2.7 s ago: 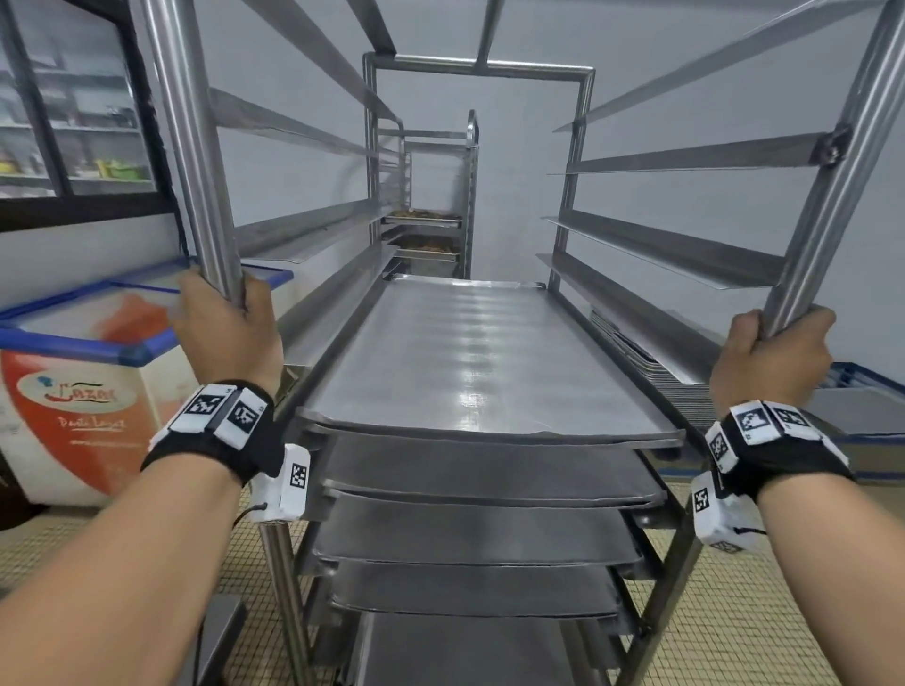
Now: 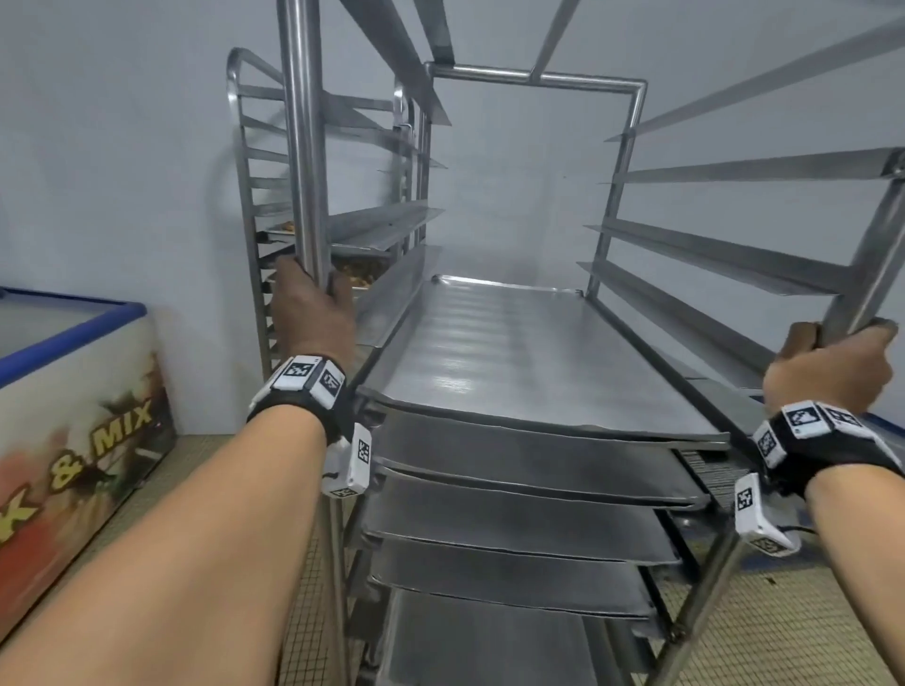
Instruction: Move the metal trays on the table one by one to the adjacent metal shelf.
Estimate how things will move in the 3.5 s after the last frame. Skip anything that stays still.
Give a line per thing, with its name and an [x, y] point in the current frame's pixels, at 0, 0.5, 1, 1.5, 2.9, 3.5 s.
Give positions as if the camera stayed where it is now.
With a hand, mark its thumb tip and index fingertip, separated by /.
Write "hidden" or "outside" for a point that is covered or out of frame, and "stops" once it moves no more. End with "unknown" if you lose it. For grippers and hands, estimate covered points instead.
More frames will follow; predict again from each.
steel tray rack with empty trays: [516, 375] [549, 326] [589, 309] [620, 294] [577, 259] [566, 254]
left hand: [333, 267]/[307, 269] [410, 257]/[392, 260] [462, 250]/[453, 253] [507, 243]/[499, 247] [504, 224]/[493, 225] [498, 222]/[488, 224]
right hand: [819, 327]/[851, 331] [773, 294]/[793, 298] [763, 275]/[775, 276] [740, 264]/[749, 264] [656, 239]/[661, 239] [646, 235]/[651, 236]

